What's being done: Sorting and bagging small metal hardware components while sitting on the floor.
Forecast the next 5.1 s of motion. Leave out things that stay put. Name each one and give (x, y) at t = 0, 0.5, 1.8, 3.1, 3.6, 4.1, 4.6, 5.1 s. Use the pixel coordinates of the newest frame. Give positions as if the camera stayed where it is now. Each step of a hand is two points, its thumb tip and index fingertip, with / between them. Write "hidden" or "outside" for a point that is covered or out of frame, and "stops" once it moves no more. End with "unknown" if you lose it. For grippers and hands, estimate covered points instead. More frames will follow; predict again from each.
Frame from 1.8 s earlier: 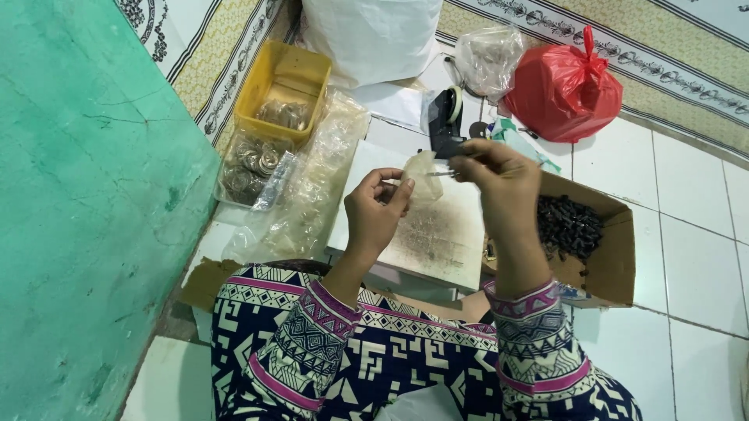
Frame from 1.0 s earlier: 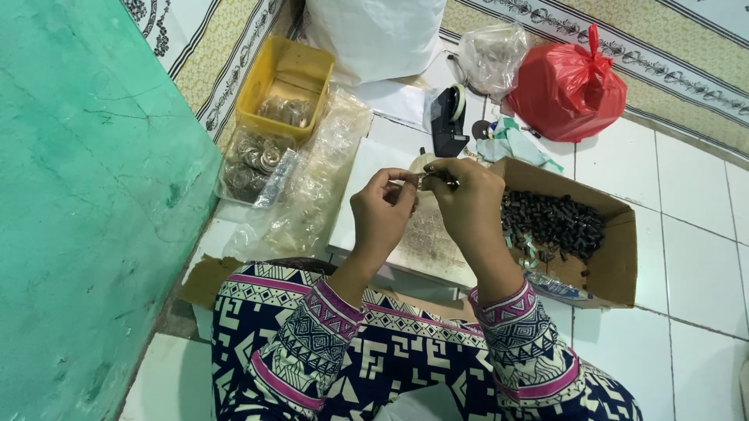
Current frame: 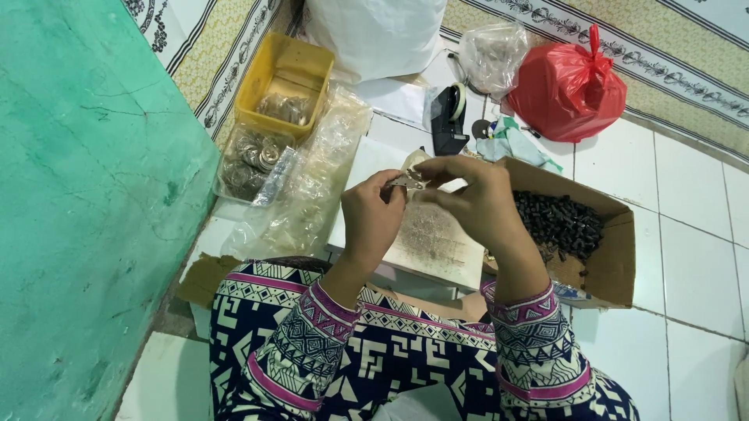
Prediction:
clear plastic bag of small silver metal parts: (415, 171) (416, 173) (442, 200) (417, 225) (417, 218) (414, 228) stops
left hand: (396, 185)/(401, 175) (395, 177)/(397, 175) (438, 200)/(419, 147) (414, 195)/(394, 185) (419, 175)/(405, 155) (419, 191)/(417, 182) (406, 193)/(414, 193) (396, 194)/(411, 192)
right hand: (419, 195)/(419, 167) (454, 181)/(454, 171) (468, 206)/(472, 204) (445, 186)/(445, 175) (436, 190)/(439, 174) (445, 187)/(445, 182) (424, 203)/(434, 176) (424, 205)/(429, 184)

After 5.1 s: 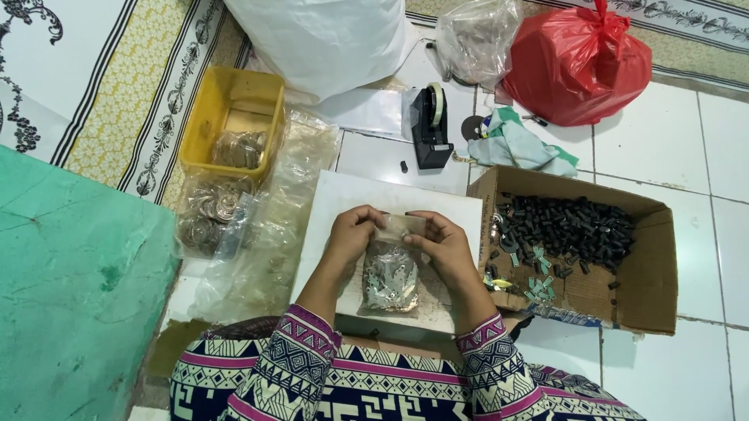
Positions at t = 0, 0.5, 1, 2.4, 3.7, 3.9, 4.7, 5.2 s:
left hand: (371, 232)/(388, 227) (375, 246)/(381, 236) (379, 250)/(379, 248) (385, 256)/(385, 239) (385, 257)/(388, 239) (387, 255)/(389, 238) (385, 256)/(388, 241) (394, 247)/(390, 236)
right hand: (403, 242)/(407, 216) (413, 249)/(412, 246) (398, 252)/(405, 229) (442, 132)/(443, 139) (399, 250)/(399, 249) (391, 263)/(391, 262) (392, 259)/(419, 243) (405, 246)/(421, 235)

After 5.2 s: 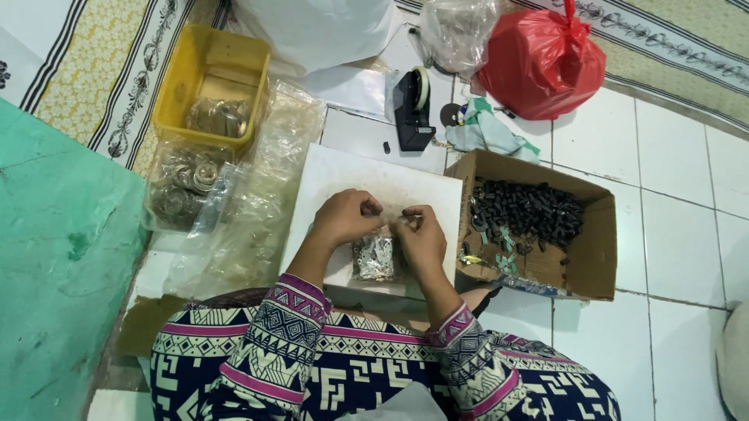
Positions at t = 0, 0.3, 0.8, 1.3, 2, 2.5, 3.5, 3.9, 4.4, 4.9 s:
clear plastic bag of small silver metal parts: (374, 253) (383, 251) (402, 241) (385, 248) (392, 224) (332, 159) (190, 95) (224, 106) stops
left hand: (382, 225)/(376, 215) (387, 233)/(383, 219) (371, 204)/(385, 201) (382, 249)/(370, 232) (394, 216)/(383, 207) (311, 155)/(293, 136) (219, 122)/(211, 89) (332, 148)/(346, 118) (436, 231)/(446, 226) (494, 230)/(502, 228)
right hand: (391, 224)/(406, 215) (384, 270)/(409, 239) (409, 255)/(412, 235) (395, 255)/(411, 236) (415, 240)/(415, 231) (349, 174)/(353, 154) (214, 111)/(212, 96) (341, 161)/(338, 138) (508, 246)/(510, 235) (505, 240)/(503, 229)

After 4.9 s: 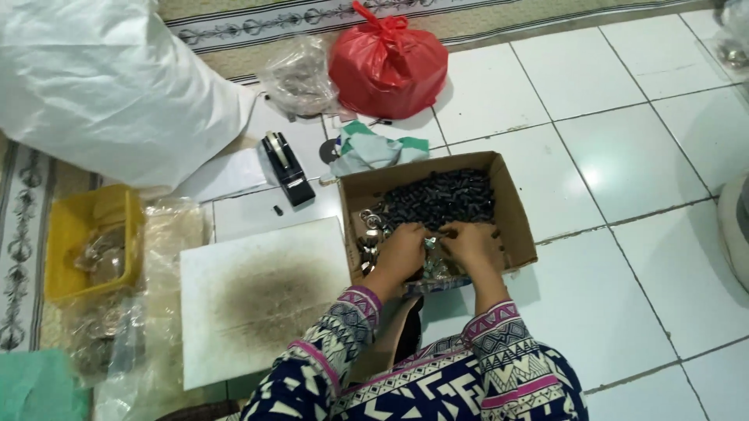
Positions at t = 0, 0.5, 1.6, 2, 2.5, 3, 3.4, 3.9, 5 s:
small black hardware clip: hidden hidden (357, 309) (339, 343) (319, 347) (306, 313) (300, 289) (301, 286) (289, 293)
left hand: (420, 243)/(430, 236) (424, 249)/(431, 240) (361, 313)/(356, 308) (339, 343)/(334, 338) (318, 354)/(314, 349) (310, 312)/(310, 303) (304, 294)/(298, 285) (301, 296)/(302, 288) (295, 299)/(302, 288)
right hand: (447, 243)/(442, 231) (457, 239)/(455, 237) (370, 301)/(372, 288) (348, 334)/(353, 327) (327, 323)/(328, 316) (307, 306)/(314, 295) (309, 289)/(309, 283) (313, 280)/(312, 275) (296, 290)/(302, 290)

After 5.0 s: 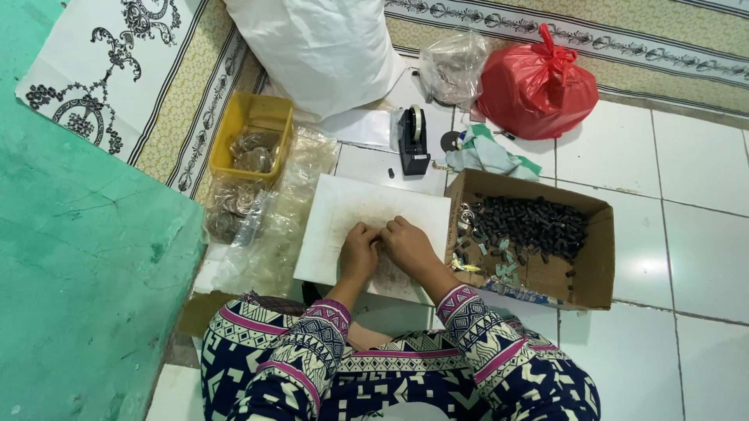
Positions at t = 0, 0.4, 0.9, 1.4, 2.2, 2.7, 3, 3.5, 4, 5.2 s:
small black hardware clip: hidden hidden hidden hidden (506, 239) (401, 277) (398, 270) (386, 258) (389, 255) (378, 254)
left hand: (375, 244)/(383, 238) (382, 243)/(384, 235) (383, 244)/(387, 221) (487, 259)/(492, 253) (493, 252)/(504, 229) (397, 284)/(403, 263) (397, 279)/(396, 270) (391, 264)/(389, 257) (389, 261)/(389, 253) (368, 256)/(374, 244)
right hand: (384, 237)/(389, 239) (397, 238)/(392, 233) (523, 246)/(525, 234) (507, 257)/(510, 251) (500, 244)/(500, 237) (409, 281)/(407, 271) (406, 274)/(406, 269) (406, 251)/(405, 248) (396, 256)/(397, 252) (385, 258)/(385, 251)

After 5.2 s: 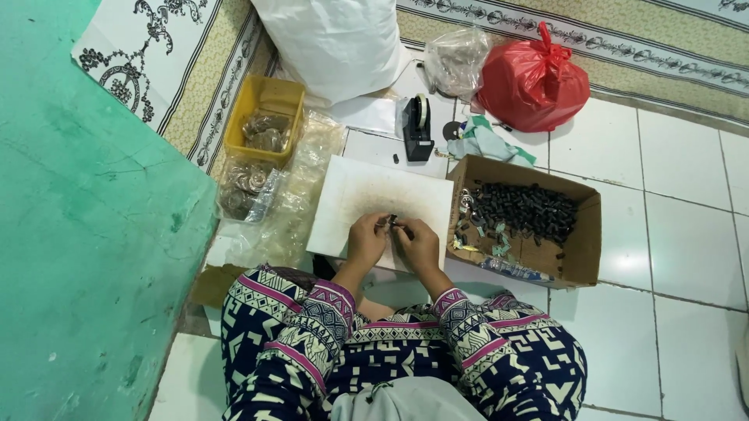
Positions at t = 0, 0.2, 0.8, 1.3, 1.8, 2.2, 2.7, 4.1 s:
small black hardware clip: hidden hidden hidden hidden hidden hidden (509, 219) (398, 207)
left hand: (381, 228)/(387, 217) (383, 232)/(388, 215) (418, 234)/(426, 228) (493, 235)/(498, 228) (485, 230)/(487, 228) (509, 233)/(504, 228) (500, 223)/(496, 221) (397, 218)/(396, 208)
right hand: (397, 230)/(398, 224) (397, 228)/(398, 223) (439, 234)/(438, 226) (502, 241)/(500, 235) (502, 236)/(500, 240) (503, 230)/(505, 226) (514, 219)/(518, 215) (403, 206)/(405, 203)

